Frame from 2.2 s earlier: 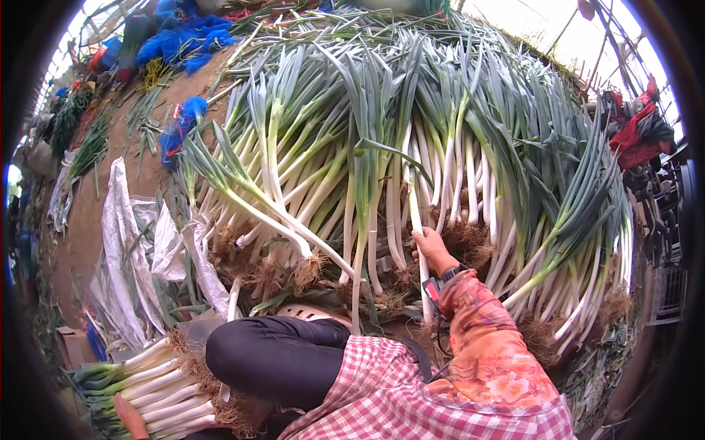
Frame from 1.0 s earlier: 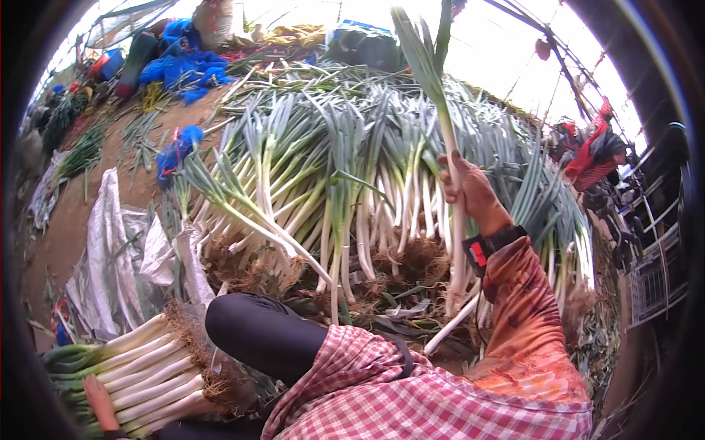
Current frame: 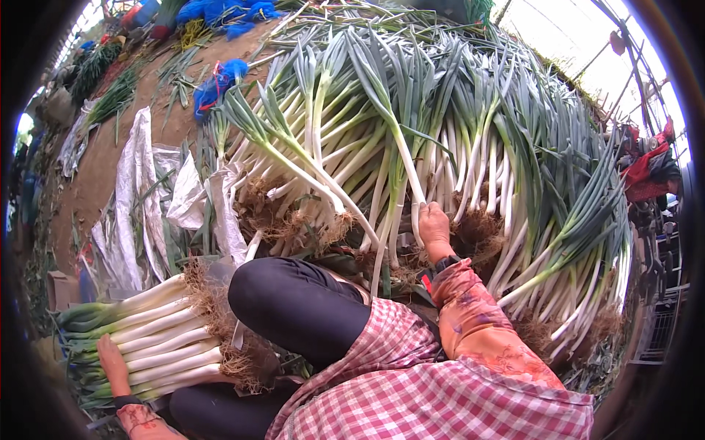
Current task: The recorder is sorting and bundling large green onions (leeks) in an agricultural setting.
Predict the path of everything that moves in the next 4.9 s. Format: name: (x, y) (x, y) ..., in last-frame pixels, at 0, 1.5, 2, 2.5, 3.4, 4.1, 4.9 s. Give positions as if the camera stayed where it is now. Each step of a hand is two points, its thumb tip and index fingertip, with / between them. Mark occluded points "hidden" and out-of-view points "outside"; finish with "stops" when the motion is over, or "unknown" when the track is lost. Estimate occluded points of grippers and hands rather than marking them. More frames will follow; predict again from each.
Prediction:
large green onion: (401, 143) (395, 146) (249, 33) (129, 308) (133, 317) stops
right hand: (422, 203)/(426, 211) (406, 195)/(407, 191) (307, 80)/(305, 71) (133, 312)/(120, 303) (186, 307)/(172, 298) (186, 274)/(180, 251) (197, 326)/(176, 304)

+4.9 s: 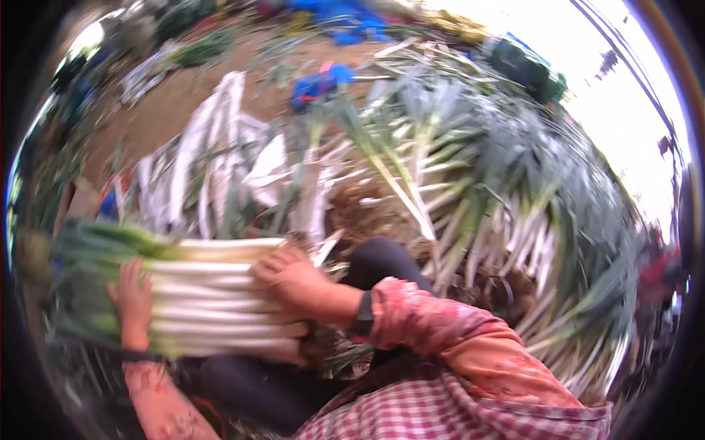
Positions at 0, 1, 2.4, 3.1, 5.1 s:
large green onion: hidden (542, 233) (435, 52) (163, 241) (180, 248)
left hand: (146, 277)/(138, 259) (134, 271)/(127, 261) (158, 269)/(145, 256) (158, 262)/(145, 254) (155, 257)/(143, 238)
right hand: (272, 296)/(259, 266) (519, 279)/(531, 275) (423, 97)/(416, 80) (207, 248)/(198, 234) (293, 256)/(280, 246)

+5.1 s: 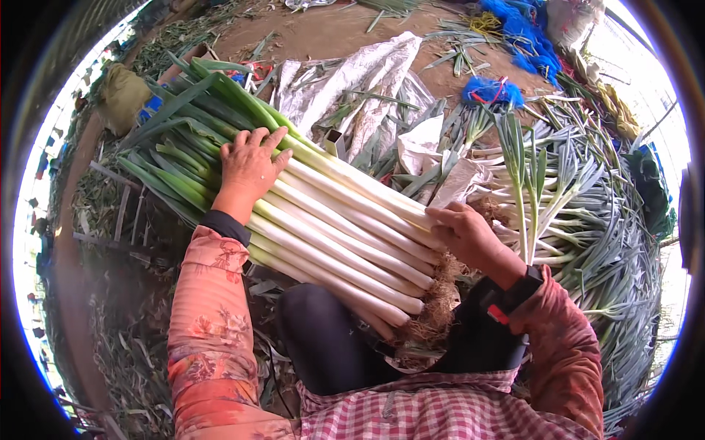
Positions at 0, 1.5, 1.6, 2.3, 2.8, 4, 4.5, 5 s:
large green onion: (325, 163) (306, 157) (305, 156) (308, 158) (293, 150) (309, 157) stops
left hand: (285, 155)/(282, 130) (265, 133)/(265, 119) (265, 135)/(265, 121) (268, 140)/(259, 144) (178, 139)/(169, 149) (393, 230)/(372, 189) (280, 143)/(283, 126) (265, 139)/(265, 126)
right hand: (437, 235)/(430, 219) (426, 235)/(425, 226) (427, 235)/(425, 226) (422, 233)/(428, 228) (412, 234)/(419, 228) (420, 232)/(425, 230) (420, 232)/(426, 229) (414, 228)/(420, 218)

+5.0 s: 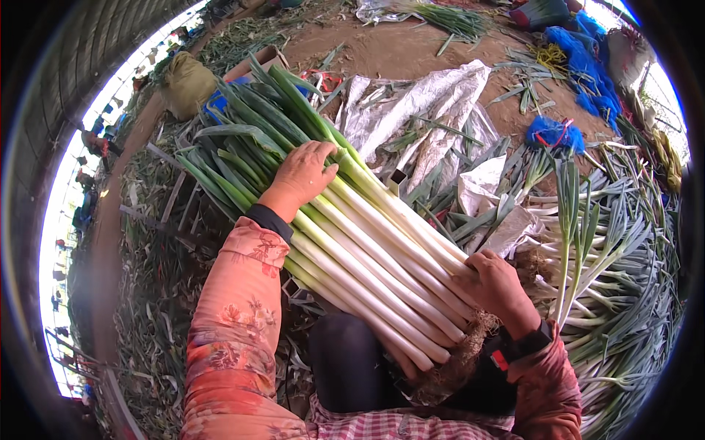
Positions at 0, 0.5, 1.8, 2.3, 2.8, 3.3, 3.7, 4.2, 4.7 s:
large green onion: (368, 188) (364, 182) (354, 176) (364, 186) (373, 194) stops
left hand: (331, 163)/(332, 150) (328, 169)/(326, 162) (326, 168)/(325, 161) (339, 171)/(343, 153) (339, 169)/(341, 152) (354, 180)/(350, 155) (432, 263)/(427, 231) (432, 264)/(431, 237) (439, 262)/(437, 231)
right hand: (461, 278)/(469, 268) (460, 272)/(451, 253) (442, 241)/(435, 256) (439, 254)/(445, 249) (433, 267)/(445, 233) (430, 259)/(442, 230) (429, 261)/(439, 230) (487, 247)/(485, 228) (448, 337)/(455, 310)

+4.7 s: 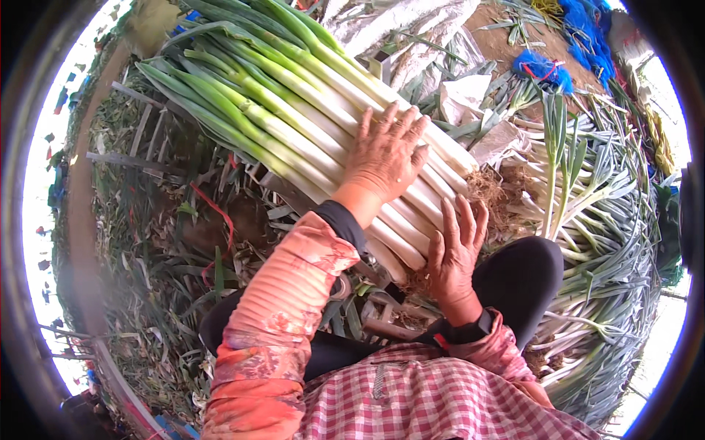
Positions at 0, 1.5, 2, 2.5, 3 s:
right hand: (438, 235)/(445, 203) (463, 188)/(470, 168) (481, 184)/(483, 185) (472, 188)/(481, 156) (430, 182)/(439, 146)

